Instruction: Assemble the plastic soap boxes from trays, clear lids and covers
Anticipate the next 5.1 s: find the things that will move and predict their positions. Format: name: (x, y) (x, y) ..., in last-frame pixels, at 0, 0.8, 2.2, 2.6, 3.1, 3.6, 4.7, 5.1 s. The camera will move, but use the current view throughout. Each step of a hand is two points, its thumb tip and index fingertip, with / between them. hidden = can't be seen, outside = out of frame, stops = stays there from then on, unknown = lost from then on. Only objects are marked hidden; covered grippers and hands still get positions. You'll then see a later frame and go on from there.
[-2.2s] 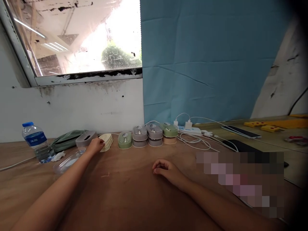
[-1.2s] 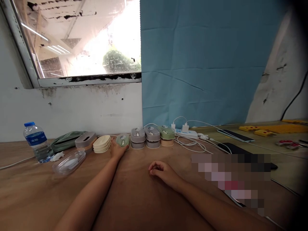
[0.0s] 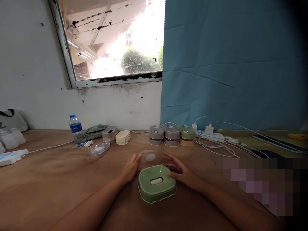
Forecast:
green slotted soap box cover: (157, 184) (158, 184) (158, 184) (158, 183) (158, 184) (157, 184) (159, 174) (149, 158)
clear plastic lid: (152, 159) (147, 160) (99, 147) stops
cream soap tray: (157, 200) (158, 201) (158, 201) (159, 201) (159, 201) (158, 201) (161, 188) (160, 178)
left hand: (140, 155)/(140, 163) (144, 166)/(151, 166) (101, 147)/(101, 147) (102, 149)/(101, 150) (103, 150)/(102, 150) (116, 149)/(114, 142) (156, 188)/(153, 161) (147, 167)/(144, 156)
right hand: (169, 172)/(163, 154) (169, 175)/(162, 166) (169, 175)/(162, 167) (169, 174)/(162, 166) (169, 175)/(162, 166) (176, 197)/(162, 164) (173, 192)/(167, 156) (173, 194)/(167, 154)

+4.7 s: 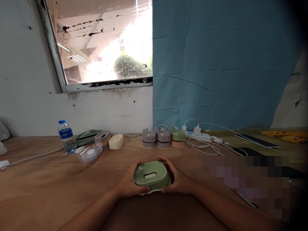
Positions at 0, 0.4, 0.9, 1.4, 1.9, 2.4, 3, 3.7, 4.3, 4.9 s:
green slotted soap box cover: (152, 176) (142, 161) (120, 156) (120, 158) (109, 154) (107, 156) stops
cream soap tray: (153, 191) (152, 181) (151, 183) (151, 183) (153, 177) (154, 172) (151, 159) (120, 135) (119, 136) (116, 137)
left hand: (148, 191)/(145, 164) (138, 170)/(136, 159) (123, 161)/(117, 158) (120, 169)/(121, 163) (112, 161)/(112, 157) (127, 165)/(130, 160) (142, 167)/(143, 165) (120, 139)/(119, 138) (118, 140)/(118, 141) (151, 141)/(141, 131)
right hand: (164, 193)/(158, 158) (164, 195)/(158, 157) (164, 198)/(155, 175) (164, 199)/(156, 179) unknown

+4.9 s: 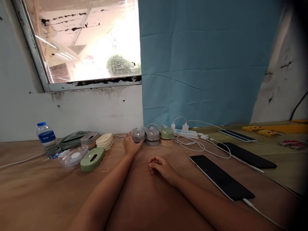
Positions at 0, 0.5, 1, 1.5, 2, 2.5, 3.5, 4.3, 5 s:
grey slotted soap box cover: (138, 135) (134, 133) (124, 162) (130, 169) (136, 177) (134, 187) (140, 187) (141, 184) (142, 181)
clear plastic lid: (138, 131) (134, 129) (123, 155) (128, 162) (133, 169) (122, 165) (115, 150) (72, 154) (74, 154)
cream soap tray: hidden hidden hidden hidden (135, 192) (130, 209) (135, 207) (138, 203) (139, 200)
left hand: (140, 140)/(130, 131) (140, 138)/(131, 132) (122, 174)/(115, 157) unknown
right hand: (150, 164)/(150, 163) (152, 165)/(151, 164) (201, 172)/(202, 159) (156, 169)/(151, 153) (149, 187)/(143, 163) (150, 197)/(139, 183) (151, 202)/(144, 185) unknown

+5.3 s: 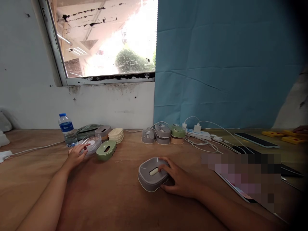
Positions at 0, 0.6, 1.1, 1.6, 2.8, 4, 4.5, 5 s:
grey slotted soap box cover: (154, 174) (154, 171) (151, 168) (152, 167) (153, 170) (148, 161) stops
cream soap tray: (152, 189) (155, 186) (154, 181) (152, 175) (154, 179) stops
left hand: (87, 150)/(90, 145) (159, 181)/(153, 159) (149, 182)/(146, 158) (146, 170)/(145, 161) (146, 170)/(146, 163) (147, 169)/(145, 165) (146, 167)/(145, 165) (146, 167)/(147, 162)
right hand: (165, 187)/(160, 173) (165, 184)/(159, 171) (165, 179)/(160, 164) (165, 174)/(163, 163) (168, 183)/(161, 156) (166, 188)/(162, 154) (166, 188)/(161, 155) (166, 189)/(163, 161)

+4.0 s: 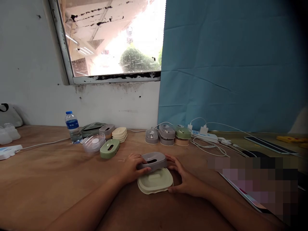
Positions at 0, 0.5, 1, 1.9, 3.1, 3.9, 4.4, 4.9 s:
grey slotted soap box cover: (152, 161) (153, 161) (153, 160) (112, 140) (112, 142) stops
cream soap tray: (155, 181) (155, 181) (155, 180) (154, 179) (155, 179) (157, 169) (141, 135) (122, 124)
left hand: (150, 170)/(148, 165) (150, 167)/(148, 165) (149, 167)/(150, 163) (117, 144)/(117, 142) (118, 148)/(116, 143) (146, 185)/(152, 174) (135, 145)/(137, 147) (122, 128)/(123, 128)
right hand: (170, 190)/(166, 155) (170, 190)/(165, 156) (170, 191)/(167, 163) (171, 194)/(165, 171) (171, 193)/(163, 171) (171, 175)/(168, 172) (173, 166)/(170, 159) (174, 171)/(171, 171)

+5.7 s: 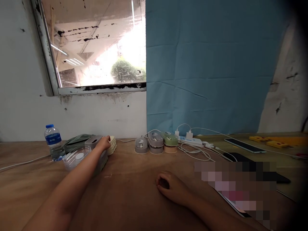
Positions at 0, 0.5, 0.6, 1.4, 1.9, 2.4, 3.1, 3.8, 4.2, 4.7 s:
grey slotted soap box with cream tray: (141, 147) (142, 145) (142, 145) (142, 194) (141, 193) (141, 194) (141, 195) (140, 198) (141, 193) (145, 178)
clear plastic lid: (141, 142) (142, 140) (142, 141) (139, 181) (131, 169) (128, 170) (131, 171) (121, 148) stops
left hand: (111, 142)/(110, 140) (148, 151)/(136, 142) (147, 150)/(137, 141) (134, 198)/(129, 178) (130, 174)/(126, 175) (124, 172)/(121, 161) (129, 184)/(133, 182) (125, 153)/(126, 151) (125, 151)/(127, 149) (139, 192)/(141, 183)
right hand: (162, 186)/(158, 187) (162, 187)/(158, 188) (162, 187)/(158, 188) (158, 199)/(154, 167) (158, 202)/(150, 173) (158, 203)/(151, 191) (158, 203)/(151, 191) (159, 208)/(151, 195) (158, 204)/(151, 191) (156, 184)/(153, 177)

